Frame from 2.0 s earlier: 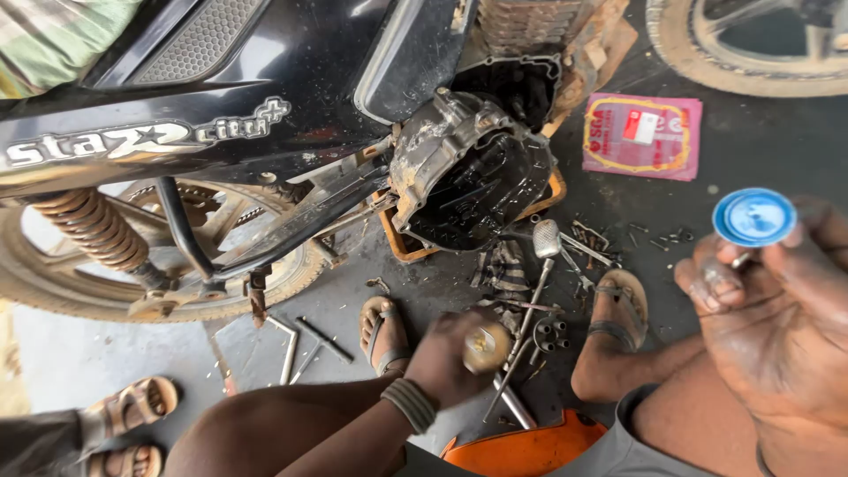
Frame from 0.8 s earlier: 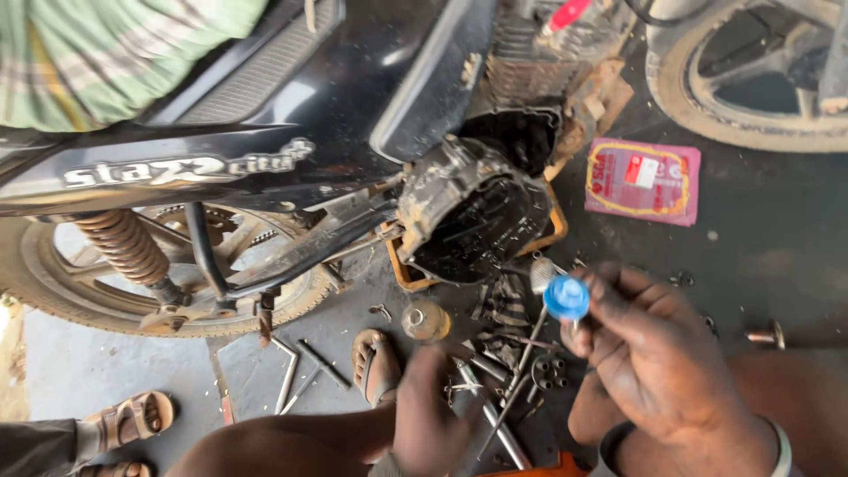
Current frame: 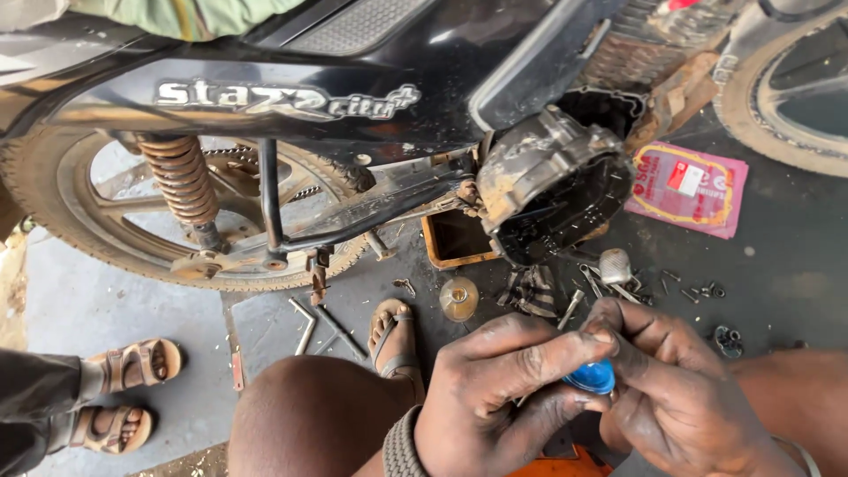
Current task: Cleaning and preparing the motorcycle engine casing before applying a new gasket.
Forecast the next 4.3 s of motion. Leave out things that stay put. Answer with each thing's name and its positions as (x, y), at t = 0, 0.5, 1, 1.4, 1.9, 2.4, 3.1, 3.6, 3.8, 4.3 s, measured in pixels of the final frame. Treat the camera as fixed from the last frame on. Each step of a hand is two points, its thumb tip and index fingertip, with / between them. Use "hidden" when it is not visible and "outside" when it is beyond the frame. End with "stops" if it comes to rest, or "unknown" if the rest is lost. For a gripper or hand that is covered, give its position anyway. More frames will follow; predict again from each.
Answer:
blue bottle cap: (591, 375) (568, 350) (547, 342) (562, 351) (563, 352) (556, 351) (558, 344) (571, 353) (556, 340) (550, 338)
thin metal pin: hidden hidden (611, 344) (587, 360) (591, 358) (581, 357) hidden hidden hidden (573, 333)
left hand: (591, 408)/(594, 343) (568, 383)/(561, 321) (550, 373)/(551, 310) (563, 384)/(564, 322) (568, 390)/(568, 319) (559, 382)/(560, 317) (547, 390)/(561, 319) (557, 394)/(546, 339) (552, 373)/(554, 327) (539, 364)/(549, 313)
right hand: (614, 346)/(593, 345) (597, 339)/(577, 329) (636, 348)/(636, 324) (613, 377)/(615, 342) (615, 371)/(618, 340) (610, 383)/(603, 343) (600, 347)/(594, 319) (601, 355)/(595, 338) (583, 357)/(581, 343) (586, 354)/(601, 316)

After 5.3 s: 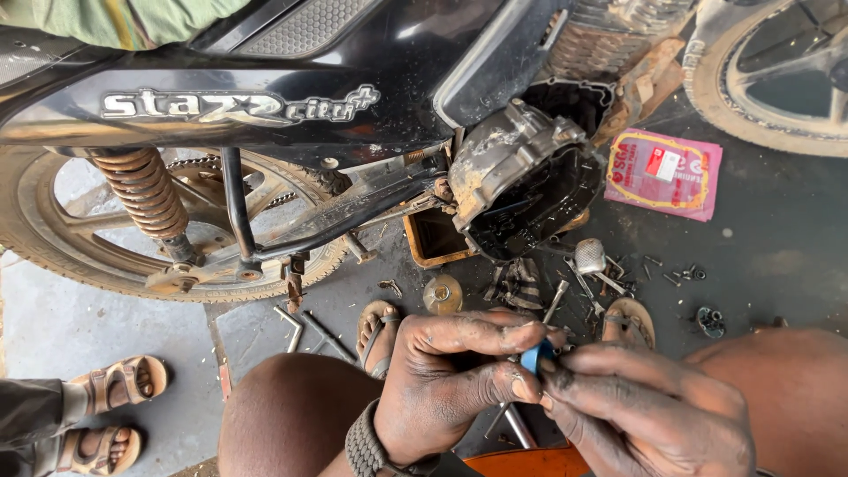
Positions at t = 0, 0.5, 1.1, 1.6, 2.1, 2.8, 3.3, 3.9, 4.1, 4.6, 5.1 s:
blue bottle cap: (537, 358) (530, 363) (529, 370) (530, 370) (525, 366) (532, 361) (545, 372) (539, 390) (543, 401) (545, 371) (543, 371)
thin metal pin: hidden hidden hidden hidden hidden hidden hidden (664, 339) (646, 340) (609, 388) (612, 381)
left hand: (522, 385)/(526, 332) (513, 376)/(534, 331) (523, 404)/(533, 349) (531, 414)/(531, 345) (543, 421)/(543, 330) (526, 396)/(533, 338) (546, 412)/(542, 350) (516, 415)/(543, 354) (514, 430)/(546, 363) (543, 411)/(546, 351) (530, 411)/(541, 344)
right hand: (548, 390)/(566, 378) (548, 390)/(556, 363) (553, 392)/(557, 370) (549, 396)/(556, 373) (550, 392)/(549, 366) (553, 391)/(547, 353) (556, 379)/(559, 366) (715, 338)/(712, 332) (688, 342)/(688, 337) (645, 401)/(656, 373) (652, 412)/(646, 381)

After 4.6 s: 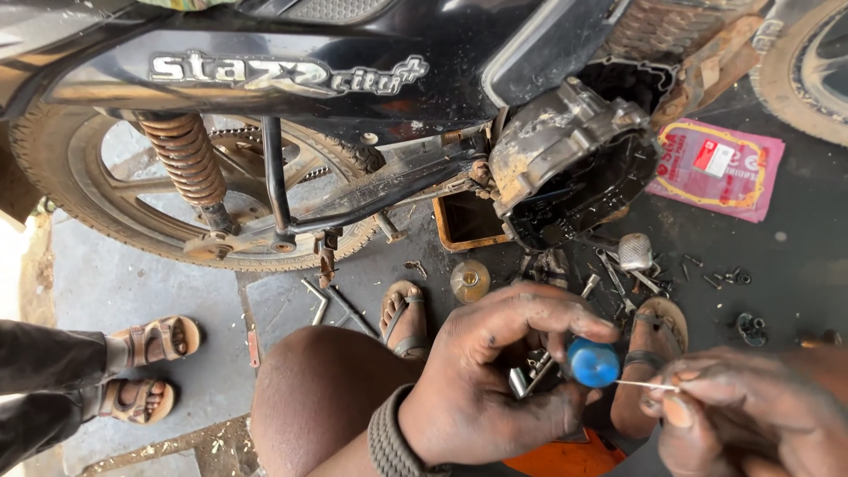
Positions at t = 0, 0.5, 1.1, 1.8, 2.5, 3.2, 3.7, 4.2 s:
blue bottle cap: (592, 363) (592, 362) (592, 363) (594, 355) (602, 343) (588, 330) (578, 323) (586, 323)
thin metal pin: (648, 386) (647, 379) (625, 367) (635, 361) (617, 343) (603, 327) (594, 320) (598, 319)
left hand: (586, 404)/(596, 342) (574, 403)/(593, 334) (586, 399)/(592, 329) (588, 397)/(593, 311) (596, 376)/(603, 316) (585, 364)/(579, 299) (604, 343)/(582, 276) (596, 354)/(571, 286)
right hand: (688, 402)/(703, 373) (690, 414)/(686, 382) (643, 390)/(658, 344) (653, 385)/(654, 320) (648, 348)/(653, 330) (628, 351)/(635, 319) (623, 344)/(625, 324) (627, 342)/(623, 318)

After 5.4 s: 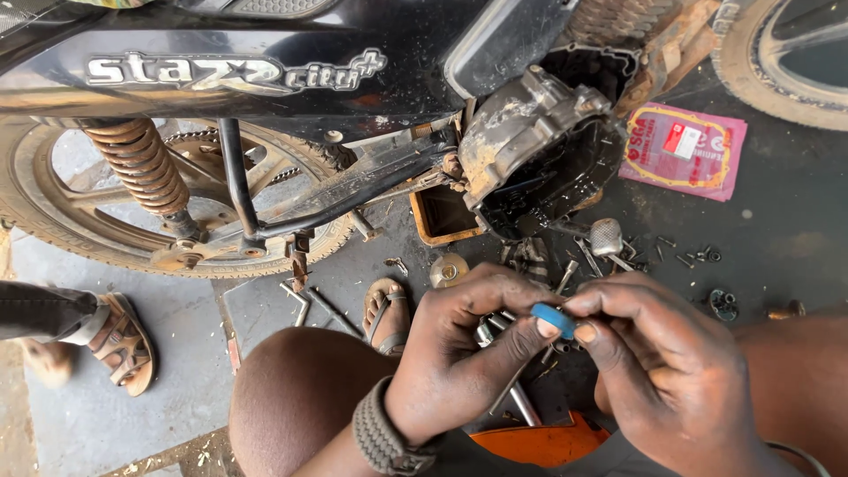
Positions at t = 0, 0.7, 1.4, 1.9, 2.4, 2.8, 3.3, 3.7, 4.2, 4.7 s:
blue bottle cap: (554, 319) (560, 313) (550, 324) (557, 324) (550, 350) (568, 356) (588, 351) (605, 291) (554, 300) (547, 324)
clear plastic bottle: (449, 272) (449, 272) (449, 272) (449, 272) (449, 272) (449, 272) (449, 272) (449, 272) (488, 306) (554, 409)
left hand: (551, 330)/(553, 303) (552, 327)/(562, 294) (551, 348)/(559, 316) (557, 355)/(568, 308) (536, 377)/(566, 326) (557, 388)/(584, 296) (475, 300)/(448, 292) (464, 322)/(408, 280) (483, 320)/(472, 266) (519, 393)/(525, 300)
right hand: (592, 329)/(582, 301) (590, 312)/(586, 289) (593, 332)/(573, 306) (578, 338)/(581, 312) (625, 312)/(622, 290) (630, 336)/(645, 304) (579, 384)/(593, 328) (591, 319)/(604, 261) (557, 317)/(542, 278) (574, 341)/(544, 301)

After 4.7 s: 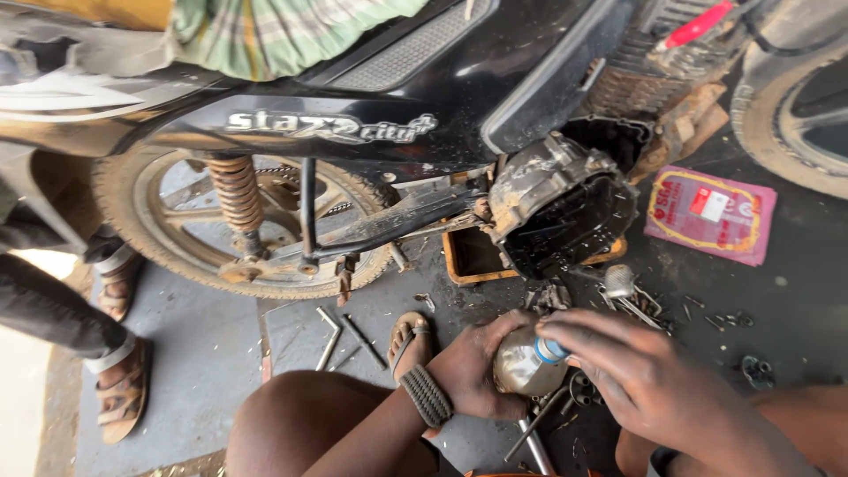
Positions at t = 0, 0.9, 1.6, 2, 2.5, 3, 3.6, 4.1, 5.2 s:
blue bottle cap: (553, 348) (568, 340) (583, 325) (582, 338) (586, 326) hidden hidden (392, 262) (638, 214)
clear plastic bottle: (525, 364) (478, 338) (498, 327) (518, 329) (500, 330) (577, 355) (598, 354) (619, 284) (837, 252)
metal engine casing cover: (562, 205) (562, 205) (562, 205) (562, 205) (562, 205) (562, 205) (562, 205) (562, 205) (550, 221)
left hand: (525, 414)/(537, 330) (536, 406)/(550, 323) (552, 382)/(545, 303) (549, 397)/(553, 309) (550, 385)/(548, 303) (563, 418)/(568, 331) (564, 400)/(564, 314) (524, 309)/(448, 229) (490, 229)/(500, 177)
right hand: (577, 367)/(551, 327) (577, 358)/(562, 317) (583, 346)/(571, 305) (591, 354)/(573, 315) (576, 343)/(580, 308) (567, 337)/(586, 345) (580, 314)/(598, 335) (598, 469)/(581, 387) outside

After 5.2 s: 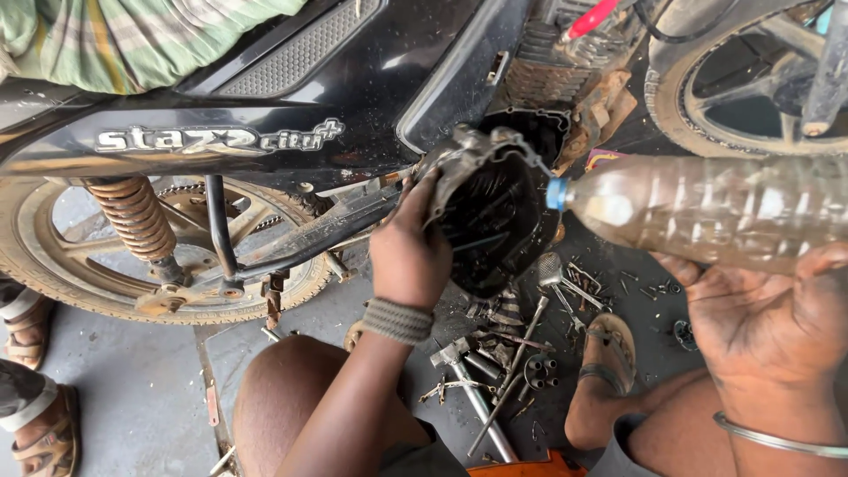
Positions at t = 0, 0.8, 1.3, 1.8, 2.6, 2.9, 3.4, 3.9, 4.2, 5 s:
blue bottle cap: (558, 193) (508, 207) (497, 222) (475, 249) (456, 242) (474, 233) (472, 215) (476, 208) (480, 203) (478, 210)
clear plastic bottle: (716, 212) (655, 266) (641, 272) (639, 289) (622, 279) (626, 276) (626, 268) (635, 260) (632, 252) (641, 261)
metal engine casing cover: (484, 209) (466, 223) (462, 221) (465, 222) (464, 218) stops
left hand: (427, 223)/(430, 170) (402, 234)/(397, 187) (417, 231)/(395, 185) (406, 231)/(397, 188) (397, 237)/(390, 182) (407, 217)/(397, 188) (415, 197)/(402, 215) (427, 190)/(399, 215) (426, 186)/(404, 202) (401, 178)/(401, 186)
right hand: (823, 256)/(764, 172) (669, 307)/(717, 259) (681, 324)/(719, 269) (642, 325)/(661, 280) (619, 307)/(650, 257) (629, 303)/(657, 262) (626, 297)/(661, 254) (619, 285)/(663, 247) (619, 282)/(664, 257) (616, 284)/(674, 251)

